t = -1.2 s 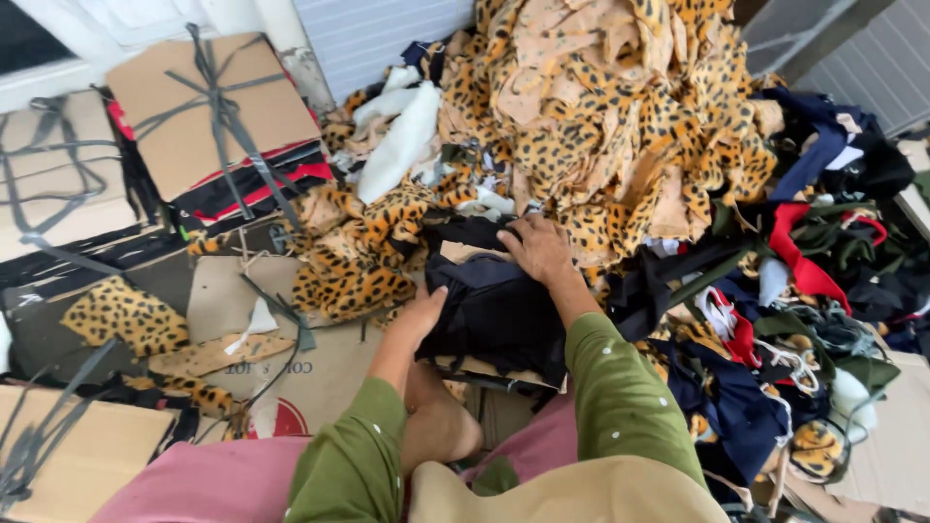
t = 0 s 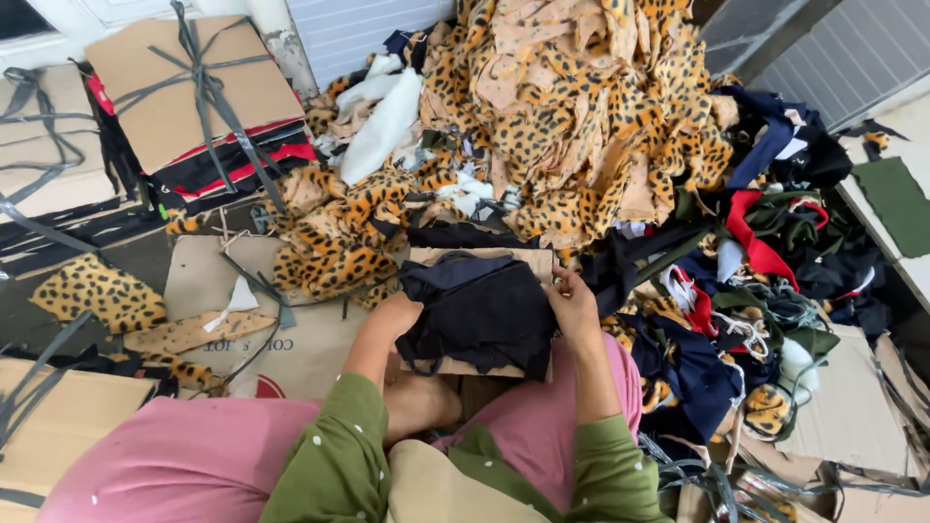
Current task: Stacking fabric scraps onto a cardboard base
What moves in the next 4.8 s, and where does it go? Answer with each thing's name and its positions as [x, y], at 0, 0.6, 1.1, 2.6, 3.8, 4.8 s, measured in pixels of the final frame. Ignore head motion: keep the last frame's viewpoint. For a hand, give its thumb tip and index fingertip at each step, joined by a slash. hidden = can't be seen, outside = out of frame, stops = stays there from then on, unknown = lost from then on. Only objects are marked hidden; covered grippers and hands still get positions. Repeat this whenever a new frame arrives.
long black fabric strip: [606, 270] [606, 270] [606, 270] [484, 265] [512, 256] [487, 273]
left hand: [428, 299]/[408, 298] [431, 242]/[410, 237] [469, 237]/[465, 207] [463, 264]/[481, 259] [411, 244]/[415, 234] [453, 252]/[442, 229]
right hand: [545, 287]/[552, 267] [554, 281]/[565, 261] [474, 286]/[485, 253] [535, 268]/[519, 231] [607, 254]/[608, 220] [444, 292]/[463, 258]

